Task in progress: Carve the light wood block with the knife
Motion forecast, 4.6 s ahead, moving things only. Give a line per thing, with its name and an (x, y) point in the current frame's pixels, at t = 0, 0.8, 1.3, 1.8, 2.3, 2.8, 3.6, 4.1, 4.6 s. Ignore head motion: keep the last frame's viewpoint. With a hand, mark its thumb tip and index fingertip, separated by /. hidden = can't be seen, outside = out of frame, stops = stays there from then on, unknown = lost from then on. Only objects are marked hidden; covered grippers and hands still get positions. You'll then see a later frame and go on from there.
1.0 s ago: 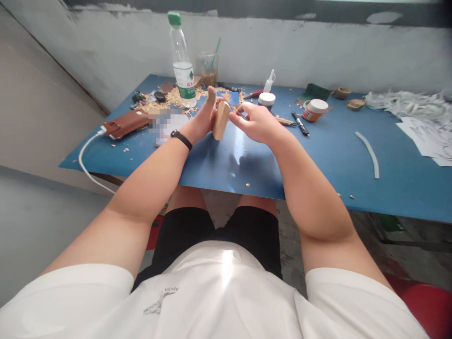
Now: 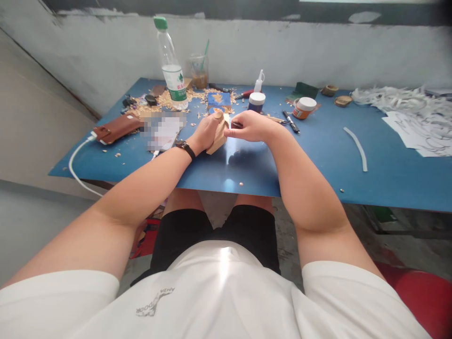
left hand: (219, 114)/(218, 126) (218, 115)/(219, 127) (218, 117)/(218, 128) (214, 111)/(219, 125) (221, 119)/(218, 128) (217, 115)/(219, 127) (215, 113)/(223, 127) (216, 120)/(217, 129) (217, 101)/(217, 128)
right hand: (225, 133)/(241, 131) (220, 128)/(238, 128) (215, 127)/(232, 130) (214, 126)/(236, 128) (220, 133)/(239, 133) (213, 126)/(236, 130) (219, 130)/(235, 135) (224, 132)/(234, 134) (221, 126)/(234, 131)

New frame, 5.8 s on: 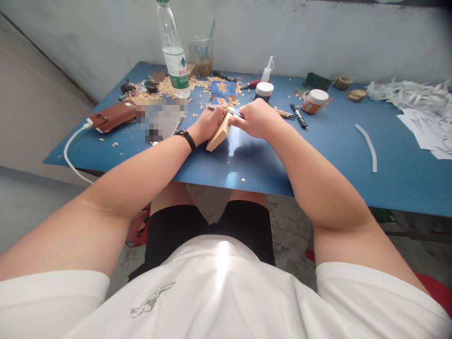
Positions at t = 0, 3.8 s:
right hand: (225, 115)/(240, 127) (225, 124)/(245, 127)

